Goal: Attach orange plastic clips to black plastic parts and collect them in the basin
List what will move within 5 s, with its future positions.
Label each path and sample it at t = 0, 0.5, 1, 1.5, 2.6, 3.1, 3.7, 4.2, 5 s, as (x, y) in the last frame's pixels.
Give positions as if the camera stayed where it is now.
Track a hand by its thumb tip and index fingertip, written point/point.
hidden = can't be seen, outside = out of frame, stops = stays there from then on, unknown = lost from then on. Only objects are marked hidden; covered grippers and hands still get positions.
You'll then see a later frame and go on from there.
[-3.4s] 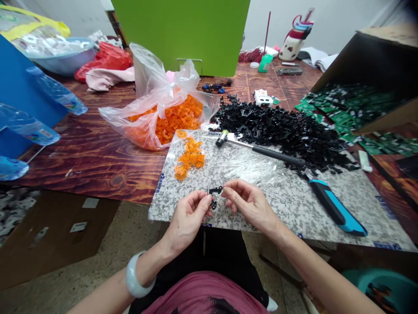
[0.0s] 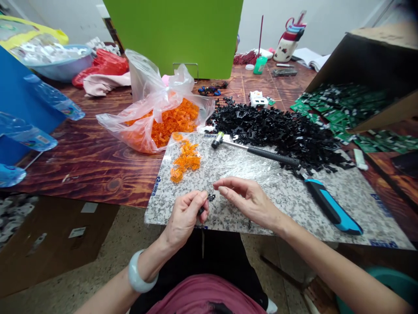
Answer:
black plastic part: (208, 201) (209, 201) (206, 197) (204, 193) (209, 198) (206, 196) (206, 199) (204, 202) (179, 188)
left hand: (207, 193)/(207, 211) (208, 196)/(208, 214) (210, 202)/(205, 223) (193, 186)/(210, 205) (206, 199)/(208, 214) (206, 199)/(207, 213) (206, 203)/(209, 217) (203, 208)/(205, 224) (175, 194)/(184, 199)
right hand: (220, 191)/(213, 190) (211, 196)/(212, 204) (209, 210)/(219, 213) (211, 193)/(218, 202) (213, 192)/(219, 204) (206, 198)/(218, 206) (210, 197)/(213, 205) (204, 202)/(207, 209) (200, 146)/(197, 144)

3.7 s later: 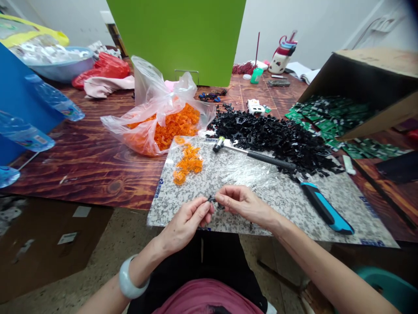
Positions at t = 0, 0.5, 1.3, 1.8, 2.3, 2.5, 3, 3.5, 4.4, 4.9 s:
black plastic part: (211, 200) (208, 203) (184, 190) (180, 190) (183, 192) (183, 192) (184, 191) (185, 191) (192, 203) (187, 192)
orange plastic clip: hidden hidden hidden (201, 145) (202, 200) (204, 198) (205, 201) (205, 213) stops
left hand: (211, 204)/(214, 217) (208, 209)/(210, 224) (182, 195)/(188, 200) (176, 194)/(186, 198) (181, 198)/(188, 200) (180, 199)/(188, 200) (182, 196)/(190, 197) (183, 197)/(191, 198) (193, 210)/(200, 218) (186, 200)/(192, 199)
right hand: (216, 198)/(218, 206) (210, 203)/(212, 210) (202, 149)/(200, 147) (208, 147)/(208, 149) (207, 200)/(217, 211) (206, 203)/(211, 211) (210, 198)/(220, 208) (209, 198)/(209, 198) (194, 202)/(194, 202) (213, 208)/(212, 209)

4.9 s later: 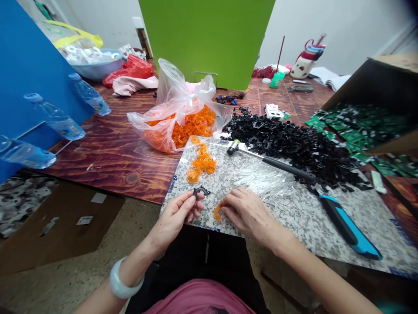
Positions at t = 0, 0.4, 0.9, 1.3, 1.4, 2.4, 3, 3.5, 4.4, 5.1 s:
black plastic part: (201, 190) (197, 190) (201, 191) (209, 195) (211, 195) (211, 202) (215, 212) (216, 217) stops
orange plastic clip: (217, 213) (221, 197) (218, 208) (210, 201) (212, 201) (212, 205) (215, 218) (216, 222) stops
left hand: (200, 198)/(205, 198) (196, 196)/(201, 197) (199, 197)/(205, 199) (208, 202)/(216, 208) (209, 204)/(218, 210) (209, 211)/(215, 220) (210, 222)/(218, 228) (212, 226)/(215, 234) stops
right hand: (224, 209)/(223, 210) (223, 206)/(223, 209) (221, 202)/(222, 203) (221, 198)/(218, 198) (222, 197)/(218, 198) (221, 208)/(219, 205) (221, 219)/(221, 221) (222, 223)/(219, 224) (219, 225)/(218, 226) (220, 228)/(219, 225)

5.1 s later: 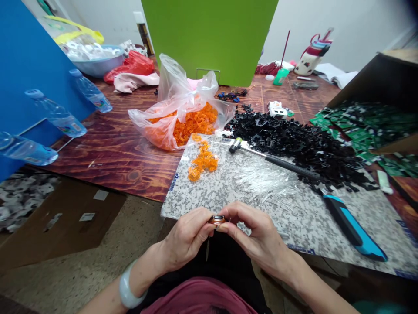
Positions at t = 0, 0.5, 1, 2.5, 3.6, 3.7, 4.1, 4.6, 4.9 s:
black plastic part: (217, 218) (216, 218) (208, 217) (193, 226) (202, 225) (203, 230) (200, 227) (202, 227) (209, 231)
orange plastic clip: (217, 222) (218, 222) (208, 220) (196, 229) (205, 228) (206, 232) (203, 228) (204, 230) (208, 235)
small mallet with black grip: (270, 159) (270, 159) (270, 159) (241, 235) (287, 160) (286, 176) (259, 234) (278, 193) (285, 157)
left hand: (214, 227)/(215, 235) (213, 226)/(219, 217) (201, 226)/(206, 221) (190, 228)/(195, 236) (197, 234)/(203, 234) (198, 234)/(203, 239) (198, 230)/(201, 237) (199, 234)/(203, 237) (201, 240)/(208, 237)
right hand: (222, 227)/(221, 224) (227, 223)/(224, 221) (236, 170)/(236, 165) (212, 230)/(204, 223) (257, 151)/(254, 148) (254, 164)/(249, 159) (236, 234)/(222, 226) (244, 184)/(237, 178) (251, 153)/(250, 153)

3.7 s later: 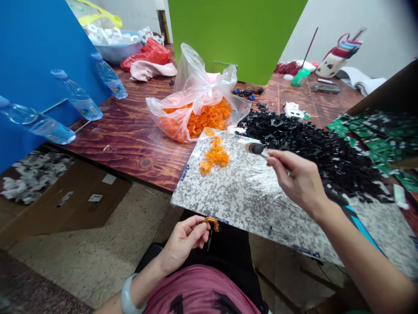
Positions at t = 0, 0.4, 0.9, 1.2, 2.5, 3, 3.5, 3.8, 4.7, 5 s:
small mallet with black grip: (300, 177) (271, 229) (292, 192) (298, 159) (290, 158) stops
black plastic part: hidden hidden hidden hidden hidden hidden outside (350, 186) (234, 208) (237, 209)
left hand: (206, 223)/(210, 229) (207, 220)/(208, 227) (207, 224)/(209, 227) (209, 229)/(215, 227) (224, 243)/(228, 239) unknown
right hand: (269, 162)/(263, 157) (247, 226)/(235, 217) (258, 180)/(250, 173) (264, 152)/(262, 151) outside (395, 191)/(398, 188) outside (364, 183)/(345, 195) (303, 200)/(300, 203) (292, 203)/(290, 204)

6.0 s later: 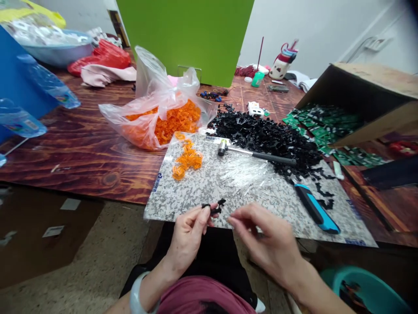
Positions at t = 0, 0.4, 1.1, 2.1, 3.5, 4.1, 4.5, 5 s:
black plastic part: (215, 208) (215, 210) (212, 211) (206, 219) stops
thin metal pin: (227, 218) (213, 217) (210, 219) (210, 223) hidden (219, 217) (212, 222) (211, 224)
left hand: (209, 209)/(215, 228) (209, 212)/(213, 232) (208, 215)/(212, 232) (207, 225)/(203, 244) (212, 224)/(207, 243) (210, 218)/(205, 236) (209, 216)/(205, 231) (209, 220)/(206, 236)
right hand: (237, 218)/(236, 222) (222, 222)/(220, 229) (215, 224)/(215, 232) (225, 228)/(217, 230) (219, 232)/(218, 230) (220, 219)/(221, 219) (218, 223)/(219, 226) (219, 219)/(222, 223)

